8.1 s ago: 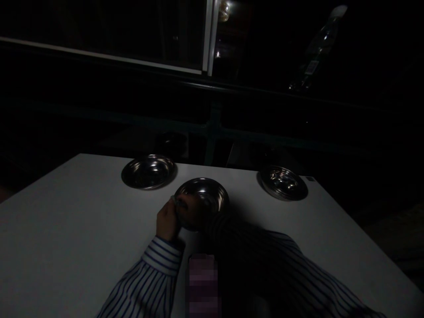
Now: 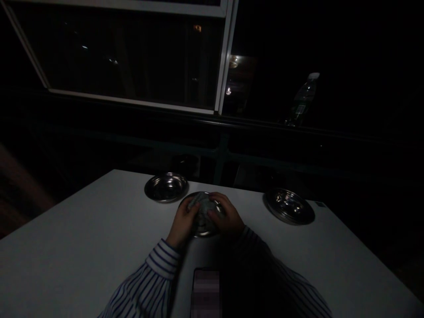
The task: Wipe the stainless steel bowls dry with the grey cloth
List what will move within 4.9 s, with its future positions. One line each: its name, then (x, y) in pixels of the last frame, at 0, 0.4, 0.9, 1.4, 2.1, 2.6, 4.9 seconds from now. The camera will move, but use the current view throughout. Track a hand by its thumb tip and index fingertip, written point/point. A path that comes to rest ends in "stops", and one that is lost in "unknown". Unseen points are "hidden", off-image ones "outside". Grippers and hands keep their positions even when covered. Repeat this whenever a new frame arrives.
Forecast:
grey cloth: (204, 212) (221, 212) hidden hidden (200, 239) hidden hidden
left hand: (202, 202)/(202, 198) (186, 205)/(184, 208) (187, 216)/(185, 211) (186, 218)/(179, 210) stops
right hand: (208, 212)/(207, 199) (221, 211)/(220, 207) (207, 247)/(204, 235) (195, 248)/(192, 236) (198, 235)/(189, 237) (192, 242)/(190, 234) unknown

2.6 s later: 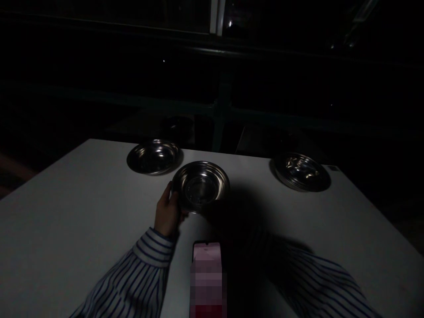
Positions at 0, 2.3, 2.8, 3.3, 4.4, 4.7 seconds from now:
left hand: (179, 192)/(170, 182) (178, 190)/(173, 182) (178, 190)/(174, 181) (179, 188)/(175, 181) (179, 185)/(177, 180) (180, 184)/(180, 178)

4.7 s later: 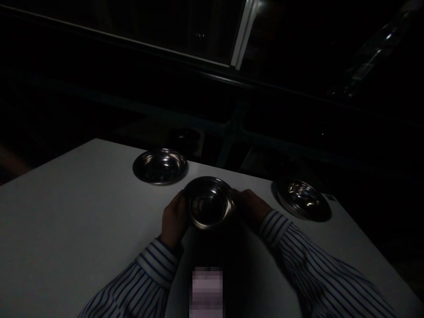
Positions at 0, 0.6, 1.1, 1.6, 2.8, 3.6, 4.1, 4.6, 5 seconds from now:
grey cloth: hidden hidden hidden hidden hidden hidden (193, 185) (186, 193) hidden
left hand: (186, 198)/(186, 190) (188, 195)/(191, 189) (188, 195)/(193, 190) (188, 195)/(191, 189) (189, 196)/(192, 190) (189, 197)/(192, 192) (188, 195)/(194, 198) (177, 190)/(190, 203) (180, 191)/(190, 200)
right hand: (236, 206)/(226, 196) (236, 196)/(223, 191) (227, 189)/(217, 186) (214, 184)/(205, 182) (213, 185)/(207, 183) (199, 190)/(192, 187) (199, 191)/(192, 186) (186, 204)/(181, 197) (187, 212)/(181, 210)

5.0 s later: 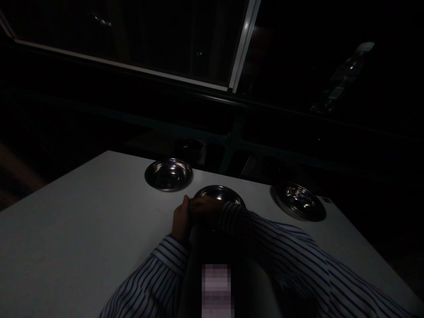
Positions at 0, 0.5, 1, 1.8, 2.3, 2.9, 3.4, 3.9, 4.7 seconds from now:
stainless steel bowl: (219, 208) (218, 208) (219, 209) (228, 208) stops
grey cloth: hidden hidden hidden (253, 215) (257, 218) (261, 206) (271, 198) (273, 200) (267, 208)
left hand: (189, 196)/(197, 205) (193, 201)/(198, 199) (195, 200)/(198, 196) (200, 196)/(197, 195) (257, 209)/(252, 203) (247, 190)/(243, 193) (268, 209)/(265, 196) (260, 200)/(263, 194) (258, 180)/(258, 180)

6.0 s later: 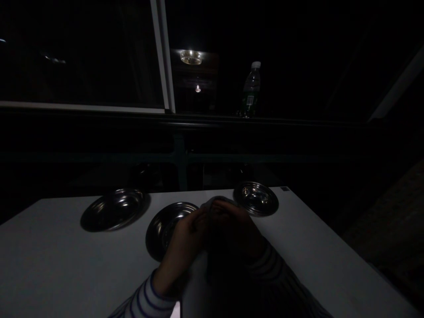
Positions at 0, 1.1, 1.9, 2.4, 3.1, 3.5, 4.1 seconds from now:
grey cloth: (213, 223) (211, 212) (208, 221) (224, 220) (199, 229) (205, 231) (219, 220)
left hand: (211, 221)/(216, 210) (169, 200)/(167, 194) (180, 213)/(179, 200) (201, 231)/(202, 217) (191, 208)/(198, 205) (201, 217)/(205, 217) (198, 247)/(192, 246)
right hand: (213, 216)/(207, 210) (251, 192)/(246, 188) (248, 191)/(244, 193) (244, 198)/(244, 207) (208, 237)/(200, 219) (210, 223)/(212, 221) (222, 212)/(221, 210)

